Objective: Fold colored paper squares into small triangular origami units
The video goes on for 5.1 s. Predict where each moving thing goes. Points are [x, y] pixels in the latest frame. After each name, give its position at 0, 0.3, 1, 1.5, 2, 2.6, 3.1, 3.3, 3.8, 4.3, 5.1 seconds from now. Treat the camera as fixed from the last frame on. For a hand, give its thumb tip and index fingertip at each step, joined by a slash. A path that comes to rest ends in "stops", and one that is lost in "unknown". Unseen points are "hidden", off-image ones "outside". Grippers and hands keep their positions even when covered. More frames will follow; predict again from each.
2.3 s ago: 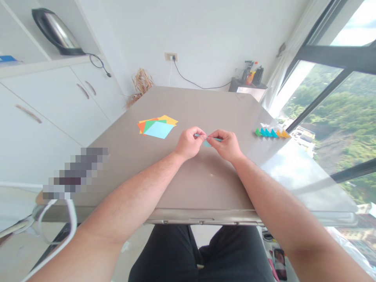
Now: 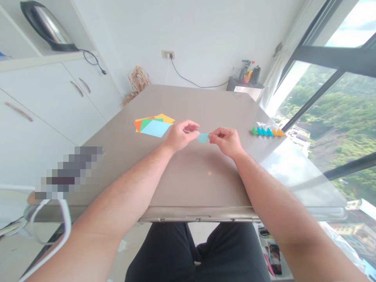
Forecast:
folded light blue paper: [203, 138] [202, 141] [202, 141] [203, 140] [202, 137] [207, 127] [200, 130] [202, 130] [204, 133] [203, 136] [210, 138]
left hand: [199, 134]/[198, 131] [202, 137]/[201, 139] [201, 136]/[199, 138] [202, 137]/[200, 137] [197, 134]/[195, 135] [199, 124]/[197, 128] [203, 124]/[202, 130] [205, 128]/[204, 129] [208, 132]/[206, 128] [207, 133]/[207, 129] [210, 139]/[210, 130]
right hand: [210, 137]/[210, 140] [206, 140]/[206, 140] [207, 137]/[209, 141] [206, 138]/[206, 140] [209, 135]/[209, 138] [211, 127]/[211, 130] [205, 135]/[204, 135] [203, 135]/[204, 138] [202, 137]/[205, 137] [204, 136]/[205, 136] [208, 139]/[208, 134]

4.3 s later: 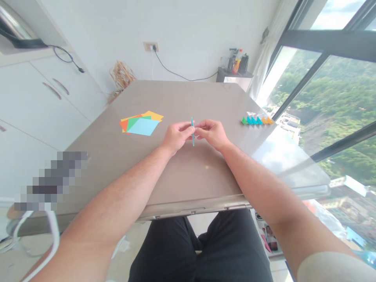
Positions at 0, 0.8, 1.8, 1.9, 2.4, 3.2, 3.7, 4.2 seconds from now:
folded light blue paper: [193, 131] [201, 132] [194, 135] stops

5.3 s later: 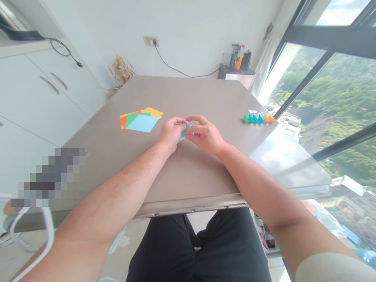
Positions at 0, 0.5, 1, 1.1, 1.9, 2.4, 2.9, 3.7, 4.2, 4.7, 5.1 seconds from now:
folded light blue paper: [184, 132] [193, 127] [193, 129] [193, 129] [193, 123] [194, 125] [194, 125] [192, 130] stops
left hand: [188, 126]/[187, 123] [192, 122]/[191, 124] [196, 124]/[192, 127] [196, 124]/[192, 127] [194, 121]/[189, 126] stops
right hand: [189, 135]/[188, 138] [198, 126]/[198, 128] [197, 125]/[196, 127] [197, 126]/[197, 128] [195, 126]/[198, 131] [197, 127]/[200, 133] [195, 125]/[200, 132] stops

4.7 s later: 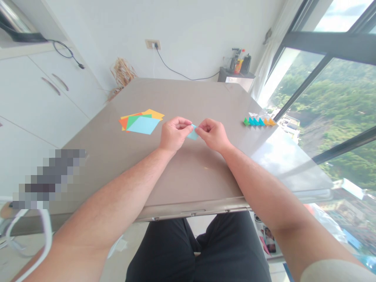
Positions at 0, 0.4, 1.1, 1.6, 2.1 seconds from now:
right hand: [197, 130]/[201, 133] [196, 130]/[201, 133] [190, 130]/[195, 127] [195, 125]/[199, 131] [195, 126]/[198, 131]

